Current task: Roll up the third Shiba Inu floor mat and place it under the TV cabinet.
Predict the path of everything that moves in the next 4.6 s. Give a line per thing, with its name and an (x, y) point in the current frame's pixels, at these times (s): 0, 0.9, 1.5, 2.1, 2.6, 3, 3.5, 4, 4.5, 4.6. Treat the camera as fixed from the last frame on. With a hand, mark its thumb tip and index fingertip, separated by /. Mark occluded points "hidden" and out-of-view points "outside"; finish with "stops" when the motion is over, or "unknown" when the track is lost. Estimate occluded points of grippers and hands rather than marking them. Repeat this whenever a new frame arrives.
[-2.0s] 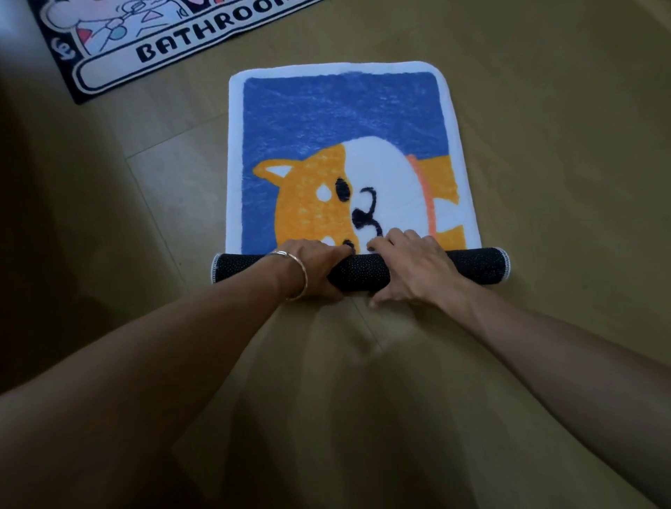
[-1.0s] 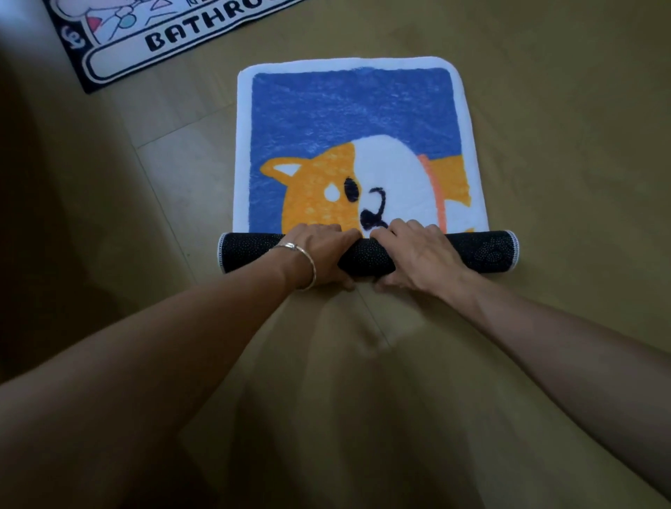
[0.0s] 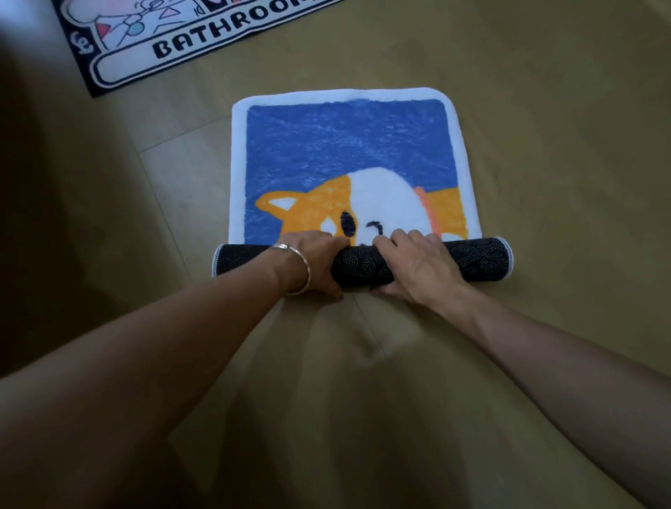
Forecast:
Shiba Inu floor mat: (356, 191) (357, 209) (359, 212) (360, 207) (358, 216) (356, 224) (354, 233) (354, 237) (354, 253) (357, 262)
left hand: (346, 293)/(346, 249) (343, 295)/(346, 250) (345, 297)/(346, 249) (339, 296)/(351, 210) (347, 302)/(353, 218) (350, 307)/(352, 227) (353, 301)/(353, 235) (350, 301)/(350, 228) (356, 304)/(352, 239) (352, 311)/(356, 236)
right hand: (373, 285)/(377, 243) (364, 311)/(360, 243) (366, 296)/(364, 248) (375, 276)/(368, 237) (378, 279)/(369, 240) (376, 286)/(359, 244) (375, 289)/(358, 239) (376, 285)/(363, 236) (369, 291)/(368, 248) (369, 296)/(368, 262)

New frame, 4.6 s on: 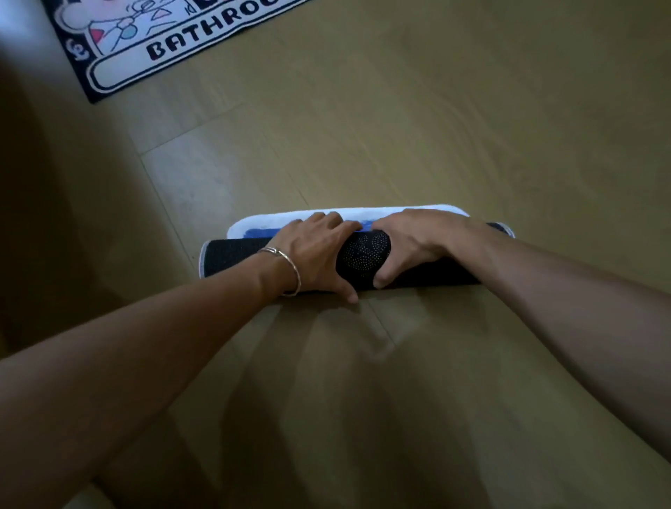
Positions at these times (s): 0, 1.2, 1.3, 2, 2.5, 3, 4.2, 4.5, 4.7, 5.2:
Shiba Inu floor mat: (360, 252) (359, 263) (360, 262) (353, 305) hidden hidden hidden hidden hidden hidden
left hand: (357, 300)/(357, 226) (358, 299)/(353, 211) (359, 297)/(352, 210) (334, 321)/(343, 270) unknown
right hand: (373, 284)/(370, 251) (370, 295)/(368, 211) (368, 292)/(372, 206) (356, 335)/(373, 279) unknown

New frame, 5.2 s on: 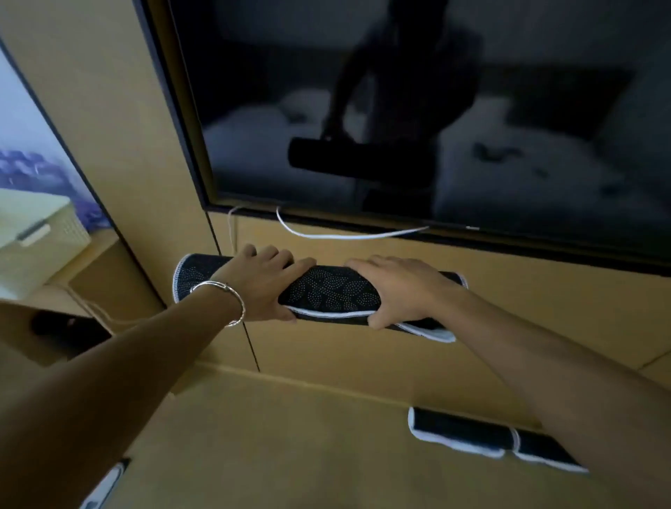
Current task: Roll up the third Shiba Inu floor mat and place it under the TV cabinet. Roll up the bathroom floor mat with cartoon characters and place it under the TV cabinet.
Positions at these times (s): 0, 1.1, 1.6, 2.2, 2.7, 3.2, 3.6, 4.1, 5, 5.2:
Shiba Inu floor mat: (325, 292) (353, 418) (362, 413) (368, 407) stops
left hand: (303, 313)/(316, 249) (342, 428)/(349, 407) (351, 416)/(361, 401) (356, 422)/(363, 406) (418, 342)/(419, 337) (532, 214)/(519, 212) (503, 116)/(486, 125) (137, 130)/(140, 144) unknown
right hand: (368, 319)/(342, 261) (373, 438)/(365, 410) (381, 428)/(375, 404) (382, 428)/(384, 420) (413, 354)/(417, 352) (534, 228)/(545, 241) (502, 149)/(498, 156) (199, 175)/(207, 150) unknown

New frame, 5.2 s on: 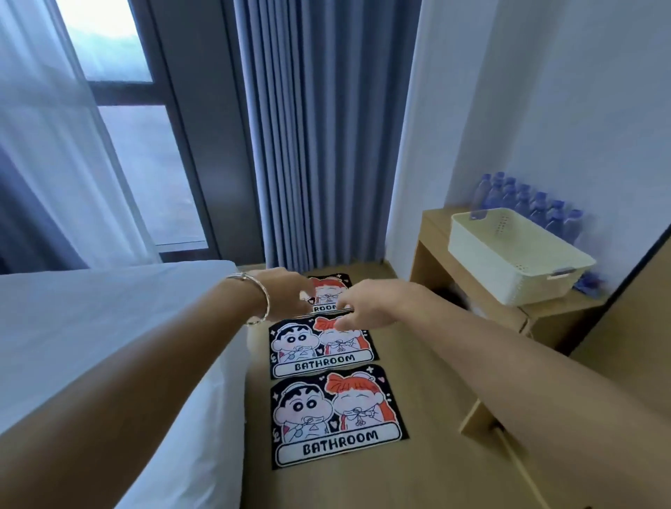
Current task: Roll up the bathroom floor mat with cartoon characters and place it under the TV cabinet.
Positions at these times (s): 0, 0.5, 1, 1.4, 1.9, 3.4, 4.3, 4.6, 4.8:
cartoon character bathroom mat: (335, 414) (335, 414) (335, 414) (335, 414) (336, 414) (377, 429) (383, 429) (385, 435) (385, 436)
left hand: (316, 305)/(317, 295) (324, 331)/(322, 331) (292, 409)/(293, 415) (282, 452)/(286, 449) (280, 477)/(281, 466) (392, 506)/(391, 504) (368, 488)/(369, 487) (380, 493)/(385, 487) (379, 506)/(375, 500)
right hand: (333, 323)/(337, 304) (350, 325)/(357, 326) (331, 411)/(336, 416) (316, 458)/(321, 463) (319, 489)/(320, 488) (376, 464)/(376, 466) (379, 496)/(375, 493) (394, 495)/(389, 490) (393, 502)/(394, 502)

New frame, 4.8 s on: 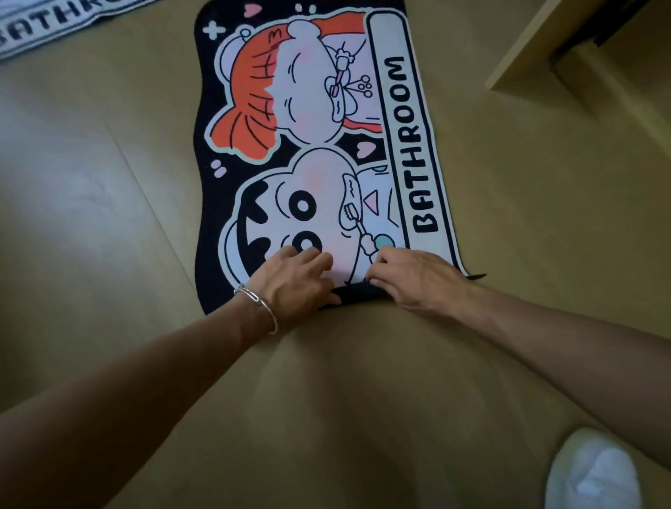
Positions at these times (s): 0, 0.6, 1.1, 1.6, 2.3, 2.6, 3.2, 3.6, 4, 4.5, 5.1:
cartoon character bathroom mat: (320, 152) (317, 153) (315, 149) (317, 162) (319, 173) (319, 174) (319, 176) (321, 175) (311, 184) (317, 192) (314, 193)
left hand: (335, 299)/(323, 288) (338, 326)/(324, 313) (315, 299)/(328, 276) (343, 289)/(335, 276) (341, 291)/(345, 271) (334, 298)/(334, 290) (343, 289)/(351, 267) (345, 280)/(351, 261) (346, 300)/(352, 275) (343, 295)/(345, 279) (344, 297)/(348, 272)
right hand: (369, 277)/(370, 274) (380, 290)/(369, 289) (368, 286)/(365, 279) (379, 300)/(363, 278) (378, 289)/(366, 288) (380, 286)/(369, 282) (384, 285)/(376, 279) (387, 286)/(380, 278) (387, 289)/(377, 278) (381, 299)/(368, 281) (381, 298)/(364, 278)

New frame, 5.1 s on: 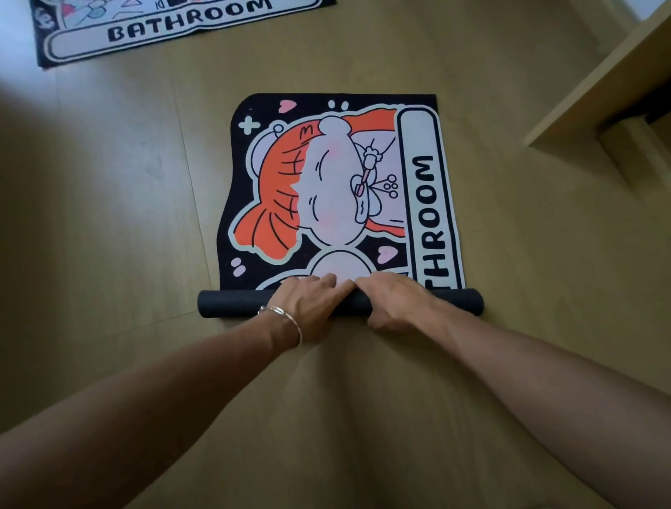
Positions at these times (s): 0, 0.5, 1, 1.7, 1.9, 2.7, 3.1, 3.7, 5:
cartoon character bathroom mat: (339, 208) (339, 210) (339, 215) (346, 221) (345, 223) (347, 233) (352, 239) (348, 255) (346, 266)
left hand: (336, 305)/(346, 283) (329, 304)/(337, 282) (331, 313)/(339, 294) (327, 307)/(335, 284) (333, 309)/(344, 277) (340, 315)/(350, 276) (338, 312)/(350, 277) (330, 308)/(336, 284) (339, 294)/(349, 260)
right hand: (371, 315)/(360, 293) (372, 309)/(365, 291) (368, 309)/(361, 281) (368, 310)/(359, 281) (368, 303)/(363, 283) (377, 294)/(369, 277) (377, 299)/(372, 279) (365, 315)/(357, 285) (363, 308)/(358, 276)

